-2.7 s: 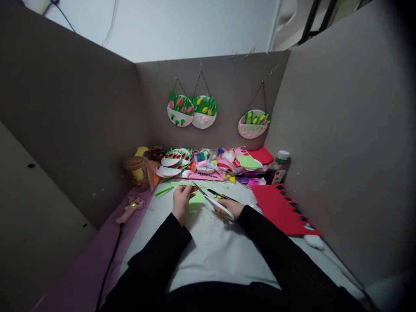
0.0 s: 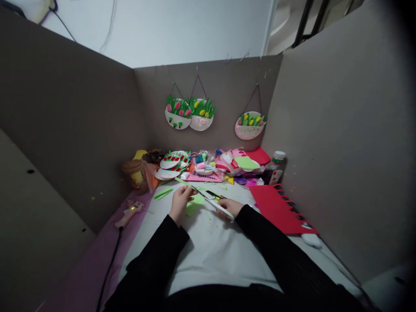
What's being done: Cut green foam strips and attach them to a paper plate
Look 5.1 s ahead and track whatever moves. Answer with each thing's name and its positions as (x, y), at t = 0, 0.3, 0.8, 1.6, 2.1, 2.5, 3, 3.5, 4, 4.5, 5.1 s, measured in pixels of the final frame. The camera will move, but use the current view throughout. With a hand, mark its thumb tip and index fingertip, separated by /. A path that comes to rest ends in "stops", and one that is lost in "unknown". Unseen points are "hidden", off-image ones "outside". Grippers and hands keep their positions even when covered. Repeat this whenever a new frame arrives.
narrow tapered green strip: (184, 182) (185, 183) (186, 183) (188, 185) (189, 185) (190, 187) (192, 188) (194, 190) (195, 192) stops

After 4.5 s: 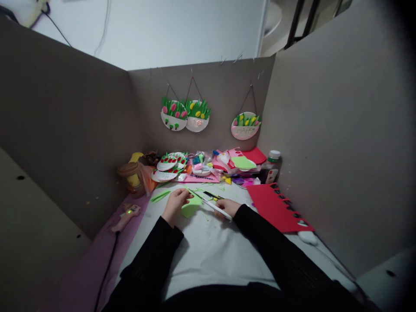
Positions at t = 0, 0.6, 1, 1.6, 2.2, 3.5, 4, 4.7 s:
white-handled scissors: (211, 205) (212, 205) (213, 206) (214, 205) (228, 188) (233, 191) stops
narrow tapered green strip: (193, 194) (194, 195) (196, 199) (198, 201) (197, 200) (206, 204) (202, 199) (205, 203)
left hand: (190, 190)/(189, 194) (192, 192)/(190, 195) (192, 194)/(190, 196) (193, 196)/(191, 198) (193, 192)/(190, 195) (207, 203)/(206, 204) (196, 194)/(197, 197) (197, 202)/(199, 205)
right hand: (215, 217)/(215, 214) (217, 217)/(217, 214) (219, 218)/(218, 214) (219, 216)/(219, 212) (233, 195)/(234, 190) (205, 207)/(208, 209) (208, 206)/(209, 208) (214, 203)/(213, 206)

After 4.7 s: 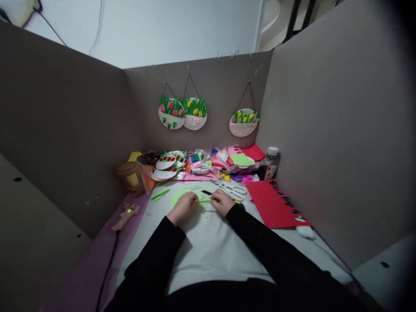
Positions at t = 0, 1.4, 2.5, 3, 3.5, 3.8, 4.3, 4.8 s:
light green sheet: (183, 198) (187, 195) (190, 184) (187, 185) (188, 200) stops
black and yellow utility knife: (229, 199) (221, 190) (231, 195) stops
left hand: (196, 200)/(198, 202) (189, 202)/(190, 205) (179, 189)/(180, 190) (175, 189)/(176, 191) (186, 211)/(187, 213) (183, 210)/(183, 214) stops
right hand: (213, 200)/(212, 203) (220, 198)/(216, 199) (208, 194)/(201, 190) (203, 194)/(201, 184) (197, 208)/(198, 208) (197, 205)/(197, 206) stops

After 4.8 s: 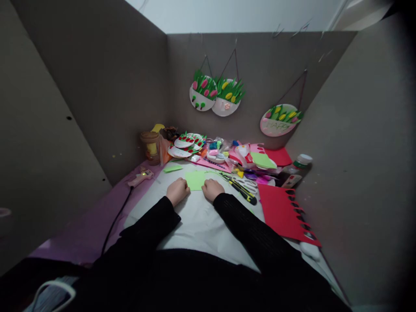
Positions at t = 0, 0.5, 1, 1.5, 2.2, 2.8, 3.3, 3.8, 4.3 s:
black and yellow utility knife: (240, 189) (240, 189) (240, 189) (240, 189) (240, 189) (240, 189) (240, 189) (240, 189) (235, 181)
right hand: (204, 186)/(205, 187) (204, 188)/(200, 187) (210, 189)/(207, 190) (202, 189)/(201, 191) (203, 187)/(202, 188) (204, 186)/(203, 186) (200, 190)/(196, 190) (220, 187)/(216, 186) (233, 185)/(237, 182)

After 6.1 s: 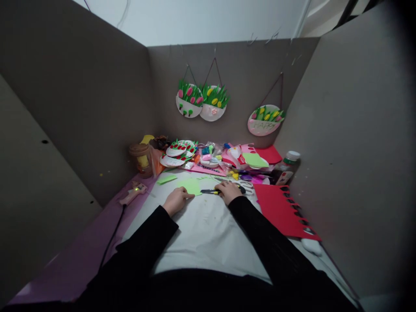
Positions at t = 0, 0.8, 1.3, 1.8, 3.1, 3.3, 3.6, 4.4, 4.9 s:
black and yellow utility knife: (219, 192) (219, 194) (218, 195) (219, 194) (219, 195) (218, 195) (217, 197) (217, 191) (213, 198)
left hand: (187, 196)/(194, 196) (187, 197)/(195, 196) (187, 196)/(193, 195) (187, 185)/(192, 189) (190, 198)/(195, 199) (192, 198)/(194, 200) (194, 198)/(194, 200) (187, 199)/(189, 199) (187, 200)/(190, 200)

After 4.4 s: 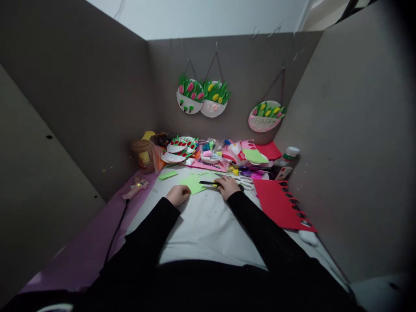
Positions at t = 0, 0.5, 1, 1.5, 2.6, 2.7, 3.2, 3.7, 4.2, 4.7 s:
black and yellow utility knife: (219, 185) (215, 191) (212, 193) (210, 194) (231, 176) (238, 175) (240, 185) stops
straight light green strip: hidden hidden hidden hidden hidden hidden hidden (204, 189) (208, 180) (191, 179)
left hand: (188, 195)/(190, 194) (188, 195)/(191, 195) (189, 195)/(191, 195) (188, 195)/(190, 194) (191, 188)/(194, 186) (195, 192)/(195, 188) (195, 193)/(193, 192) (202, 191)/(200, 193) (197, 182)/(196, 186) (201, 180)/(200, 184)
right hand: (219, 188)/(215, 183) (216, 193)/(211, 189) (215, 194)/(209, 190) (213, 195)/(207, 191) (226, 183)/(221, 177) (233, 180)/(230, 173) (222, 191)/(216, 188) (212, 192)/(209, 187) (220, 180)/(222, 182) (222, 180)/(220, 182)

